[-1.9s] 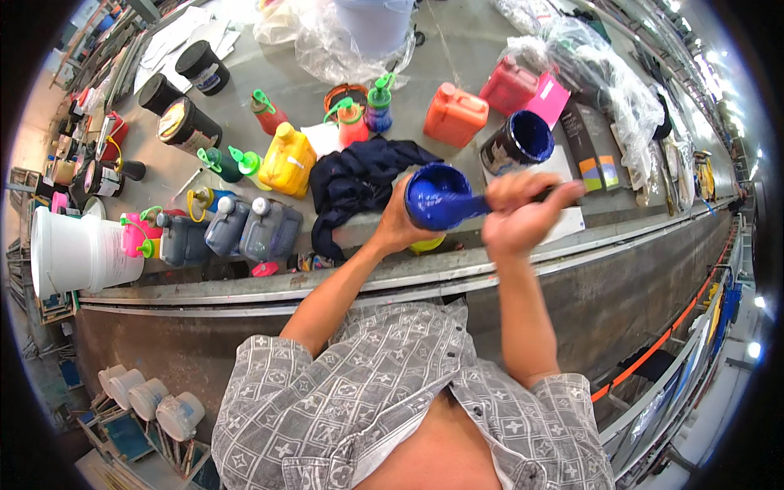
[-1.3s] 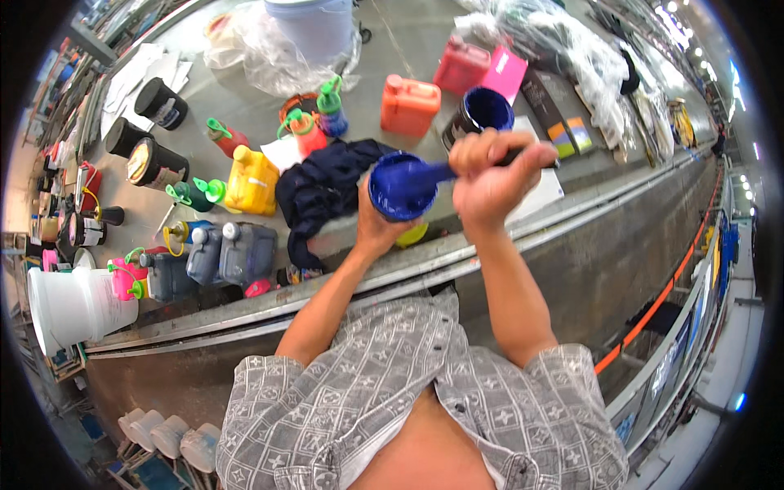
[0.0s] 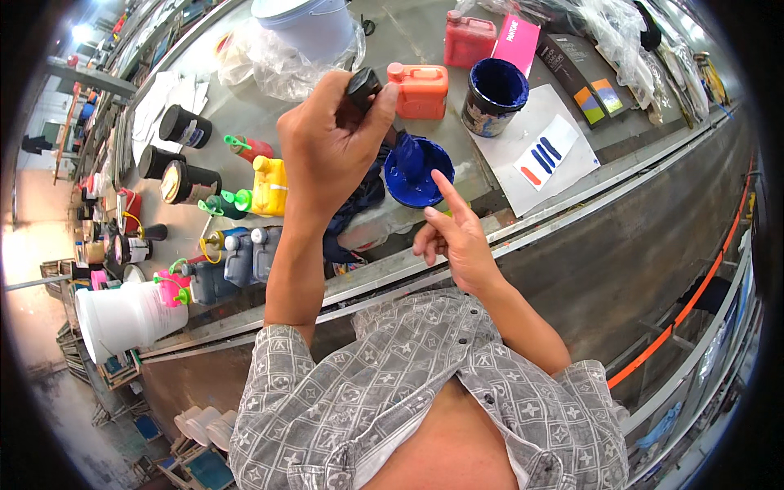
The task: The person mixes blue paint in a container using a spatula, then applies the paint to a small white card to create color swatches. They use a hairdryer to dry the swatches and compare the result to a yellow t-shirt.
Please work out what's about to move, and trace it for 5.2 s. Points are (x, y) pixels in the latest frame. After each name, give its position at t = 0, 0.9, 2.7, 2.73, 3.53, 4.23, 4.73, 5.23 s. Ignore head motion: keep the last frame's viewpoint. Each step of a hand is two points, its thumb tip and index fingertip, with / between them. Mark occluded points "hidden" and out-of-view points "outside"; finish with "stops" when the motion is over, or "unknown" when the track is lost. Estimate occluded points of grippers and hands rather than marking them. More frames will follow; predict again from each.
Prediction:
black-handled mixing spatula: (385, 125) (388, 135) (393, 164) stops
left hand: (394, 89)/(369, 94) (388, 105)/(360, 122) (549, 174)/(540, 144) (549, 174)/(540, 144) unknown
right hand: (431, 212)/(433, 179) (431, 198)/(427, 171) (566, 156)/(556, 144) (566, 157)/(555, 144) (565, 162)/(553, 150) (572, 173)/(559, 163) stops

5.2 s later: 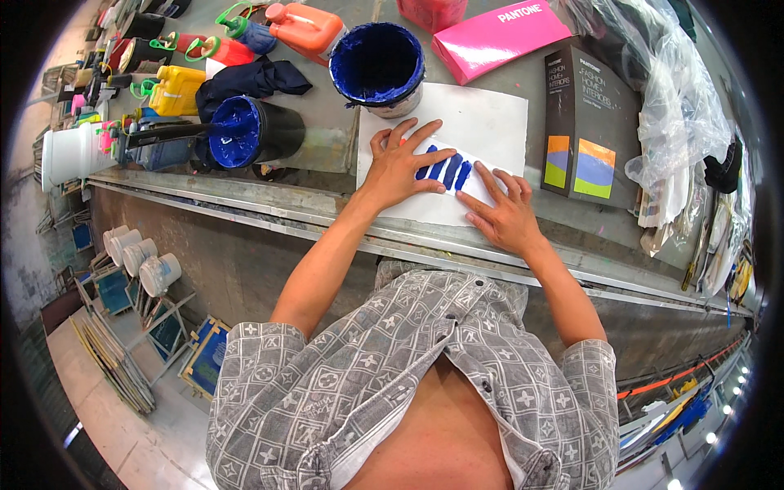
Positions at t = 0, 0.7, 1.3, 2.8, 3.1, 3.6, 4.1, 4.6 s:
right hand: (473, 212)/(465, 191) (474, 197)/(468, 176) (474, 189)/(470, 169) (533, 220)/(535, 200) (502, 245)/(506, 229) (471, 253)/(497, 235) (454, 194)/(474, 162) (208, 173)/(195, 156)

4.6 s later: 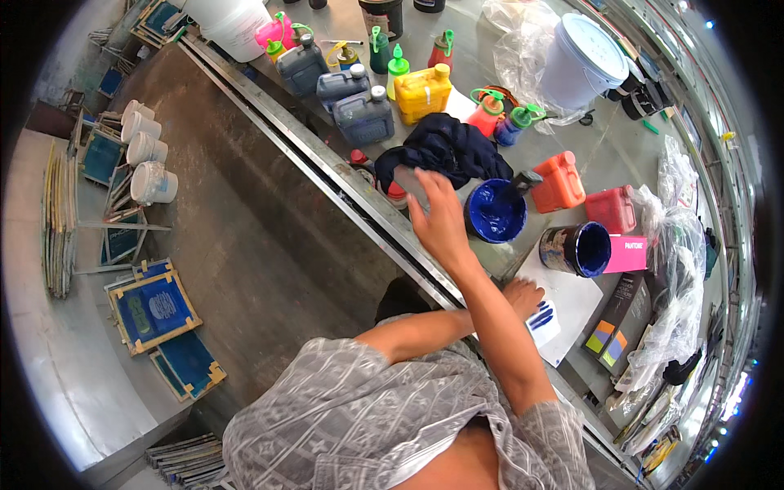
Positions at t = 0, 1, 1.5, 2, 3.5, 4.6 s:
small white swatch card with blue stripes: (540, 318) (498, 326) outside outside outside outside
left hand: (532, 311)/(531, 299) (503, 334)/(506, 321) outside outside outside outside
right hand: (415, 200)/(419, 175) (463, 361)/(468, 356) outside/(511, 487) outside outside outside

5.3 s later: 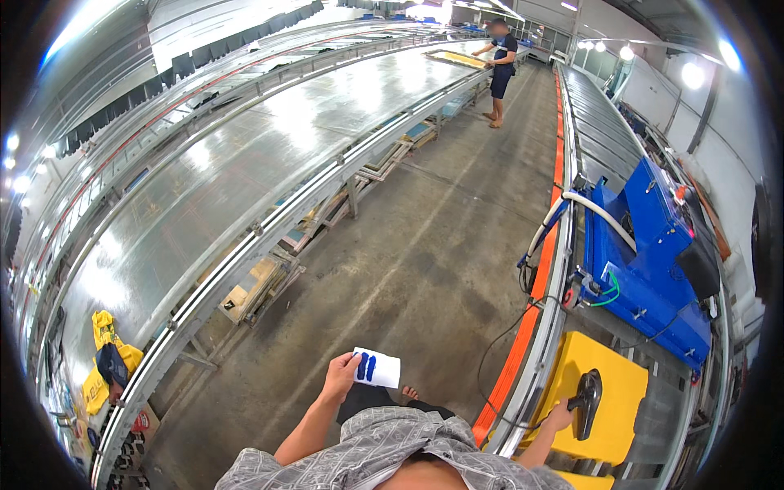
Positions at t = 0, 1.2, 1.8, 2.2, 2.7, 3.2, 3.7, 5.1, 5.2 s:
small white swatch card with blue stripes: (375, 367) (417, 304) (399, 320) (386, 323) (390, 324) (392, 318) (389, 316) (381, 314) (380, 313)
black hairdryer: (587, 398) (530, 323) (511, 320) (522, 318) (529, 321) (522, 322) (519, 324) (561, 330) (563, 333)
left hand: (360, 354)/(368, 359) (412, 297)/(415, 305) (399, 313)/(400, 325) (385, 316)/(387, 327) (387, 318)/(392, 325) (389, 312)/(392, 324) (388, 311)/(388, 325) (375, 307)/(381, 314) (374, 306)/(380, 312)
right hand: (564, 394)/(565, 401) (498, 383)/(499, 375) (495, 370)/(490, 367) (483, 369)/(482, 374) (491, 372)/(490, 377) (497, 370)/(495, 373) (499, 370)/(496, 372) (489, 368)/(487, 376) (489, 368)/(485, 374)

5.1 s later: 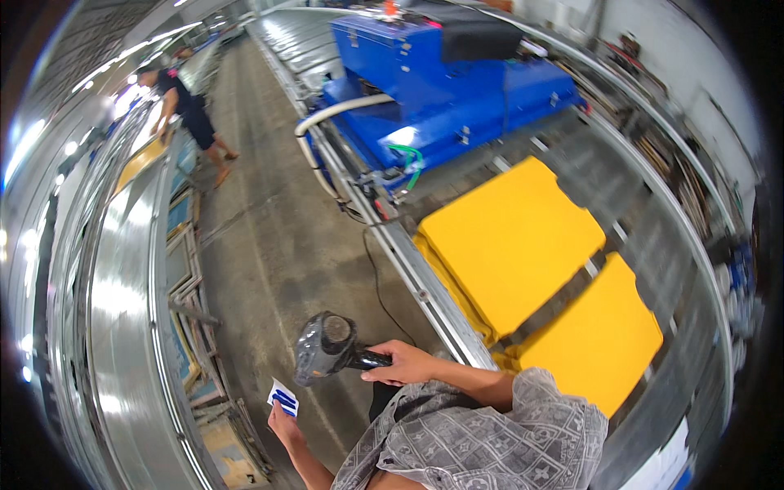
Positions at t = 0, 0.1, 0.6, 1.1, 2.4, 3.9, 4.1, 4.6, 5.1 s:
small white swatch card with blue stripes: (283, 398) (282, 398) (277, 397) (280, 397) (281, 396) (300, 297) (299, 298) (293, 345) (290, 374)
black hairdryer: (328, 347) (327, 346) (328, 346) (340, 345) (344, 335) (401, 308) (408, 313) (388, 330) (383, 327)
left hand: (273, 400)/(283, 398) (272, 400)/(282, 397) (269, 396)/(279, 395) (276, 399)/(289, 405) (277, 395)/(290, 405) (332, 291)/(339, 288) (330, 289)/(338, 287) (288, 344)/(296, 349) (287, 374)/(299, 387)
right hand: (365, 377)/(376, 377) (364, 378)/(373, 377) (365, 379)/(371, 377) (373, 375)/(381, 375) (382, 362)/(381, 363) (411, 361)/(413, 360) (416, 368)/(418, 366) (409, 368)/(410, 367) (415, 359)/(416, 357)

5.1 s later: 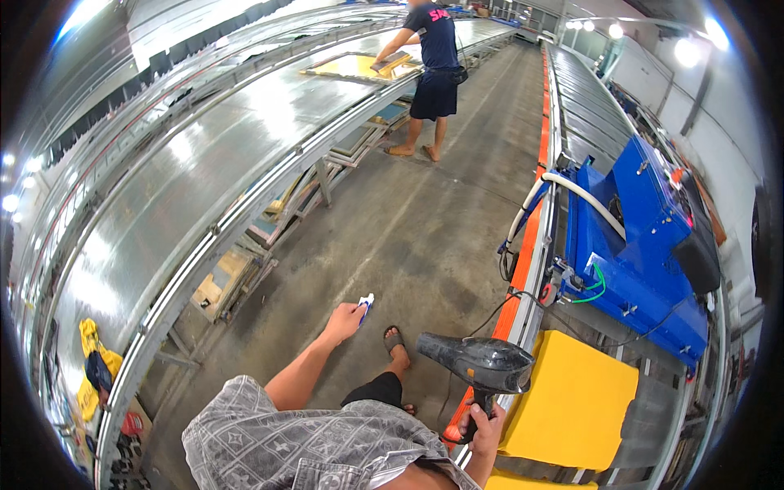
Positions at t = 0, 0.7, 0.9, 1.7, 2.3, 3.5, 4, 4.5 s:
left hand: (364, 305)/(357, 321) (374, 297)/(366, 313) (369, 298)/(362, 314) (373, 304)/(366, 319) stops

